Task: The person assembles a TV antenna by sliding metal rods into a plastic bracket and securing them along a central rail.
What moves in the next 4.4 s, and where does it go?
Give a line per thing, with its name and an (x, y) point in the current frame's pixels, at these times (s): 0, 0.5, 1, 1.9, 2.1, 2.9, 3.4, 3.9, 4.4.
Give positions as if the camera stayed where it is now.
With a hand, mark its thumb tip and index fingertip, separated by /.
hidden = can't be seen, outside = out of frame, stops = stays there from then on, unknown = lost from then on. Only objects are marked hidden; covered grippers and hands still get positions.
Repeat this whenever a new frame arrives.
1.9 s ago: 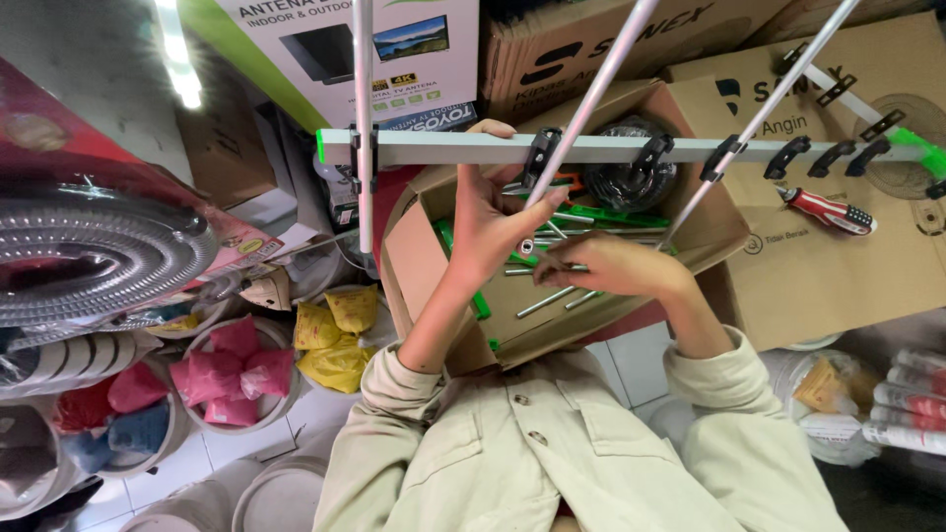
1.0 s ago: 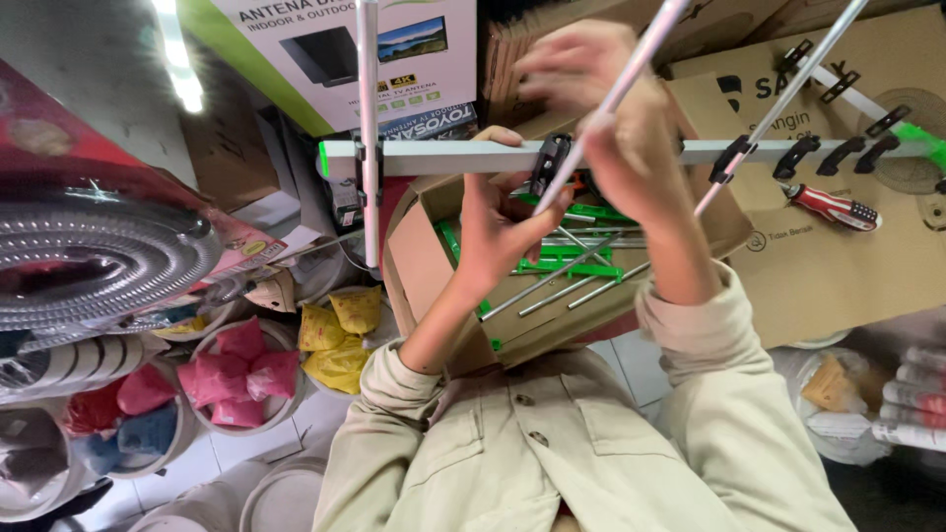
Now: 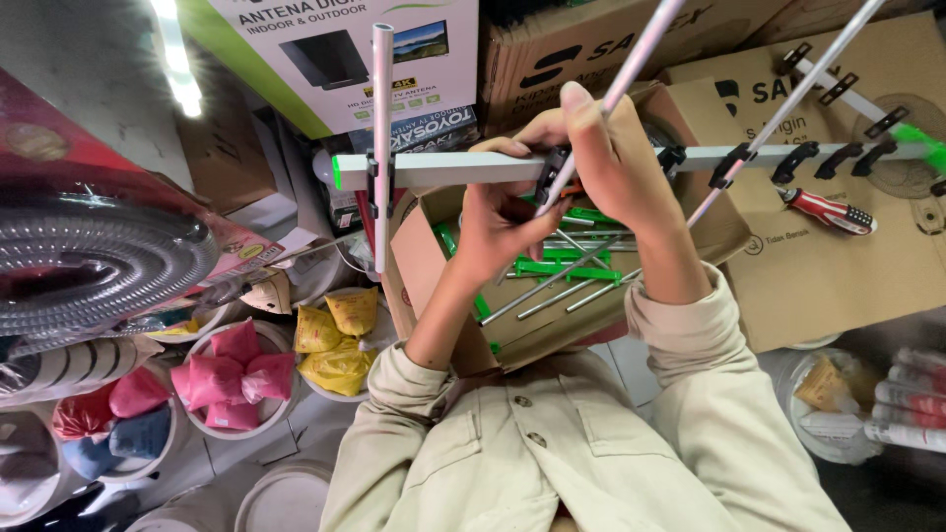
grey antenna rail with black brackets and green cap: (641, 161) (639, 156) (615, 154) (612, 142) (615, 138) (611, 146) (612, 147) (611, 147) (617, 140)
silver aluminium rod: (613, 95) (570, 132) (550, 139) (524, 133) (527, 129) (522, 138) (514, 143) (515, 142) (520, 136)
silver aluminium rod: (550, 281) (550, 281) (550, 281) (550, 281) (549, 280) (739, 141) (713, 141) (711, 125) (731, 113)
left hand: (561, 210)/(520, 148) (554, 205)/(513, 144) (489, 168)/(501, 147) (501, 151)/(485, 116) (507, 151)/(490, 116) (497, 153)/(486, 129) (491, 154)/(483, 133) (489, 158)/(480, 133) (481, 178)/(431, 145)
right hand: (575, 90)/(524, 137) (552, 90)/(524, 143) (587, 72)/(552, 51) (591, 271)/(579, 254) (553, 290)/(536, 269) (667, 146)/(670, 135) (654, 119)/(658, 115) (661, 108)/(654, 107) (693, 90)/(667, 89)

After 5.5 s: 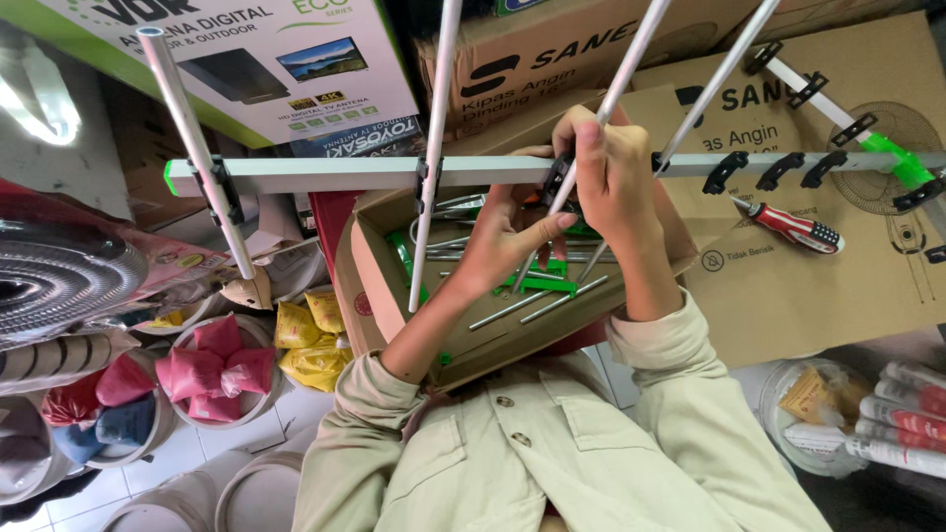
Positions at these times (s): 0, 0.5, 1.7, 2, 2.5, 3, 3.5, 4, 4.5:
grey antenna rail with black brackets and green cap: (535, 168) (530, 169) (527, 181) (521, 172) (512, 172) (505, 168) (496, 175) (490, 164) (480, 149)
silver aluminium rod: (432, 163) (431, 164) (431, 178) (418, 165) (406, 166) (398, 163) (396, 169) (372, 160) (359, 145)
silver aluminium rod: (581, 154) (578, 158) (589, 168) (567, 159) (547, 166) (536, 170) (526, 178) (519, 166) (505, 144)
silver aluminium rod: hidden hidden hidden hidden hidden hidden hidden (529, 289) (757, 186)
left hand: (570, 220)/(551, 157) (558, 225)/(547, 158) (561, 227)/(539, 177) (554, 218)/(532, 168) (515, 174)/(528, 143) (502, 171)/(518, 153) (498, 176)/(512, 157) (489, 170)/(503, 157) (483, 143)/(490, 137)
right hand: (588, 121)/(570, 153) (585, 122)/(565, 155) (557, 142)/(536, 150) (545, 126)/(526, 146) (617, 167)/(618, 117) (548, 295)/(511, 264) (517, 264)/(517, 263) (551, 285)/(541, 278) (691, 233)/(678, 225)

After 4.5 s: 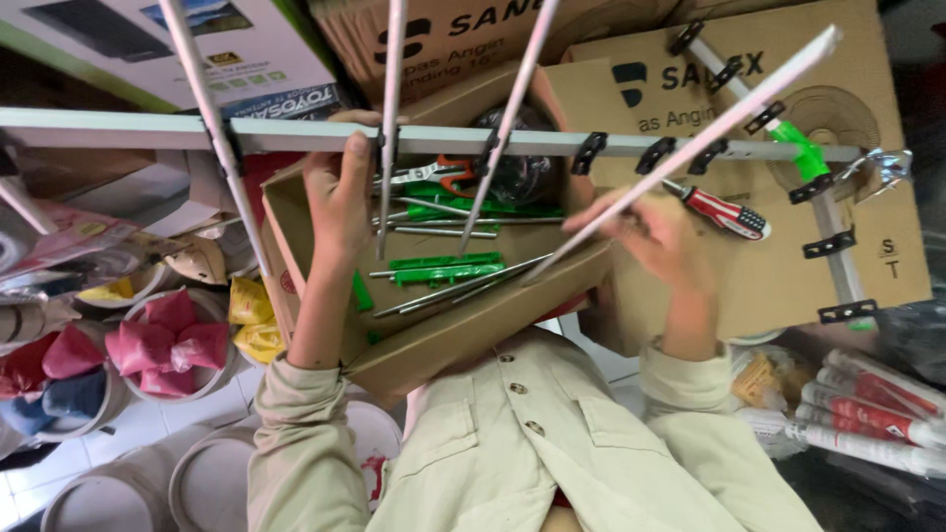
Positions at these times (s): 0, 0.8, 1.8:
grey antenna rail with black brackets and green cap: (362, 137) (363, 131) (355, 105)
silver aluminium rod: (217, 133) (219, 120) (191, 87)
silver aluminium rod: (389, 133) (393, 118) (387, 102)
silver aluminium rod: (650, 180) (644, 98) (643, 84)
left hand: (362, 132)/(376, 125) (386, 147)/(357, 104) (560, 190)/(552, 181)
right hand: (587, 228)/(576, 219) (617, 123)/(607, 130) (625, 87)/(604, 102)

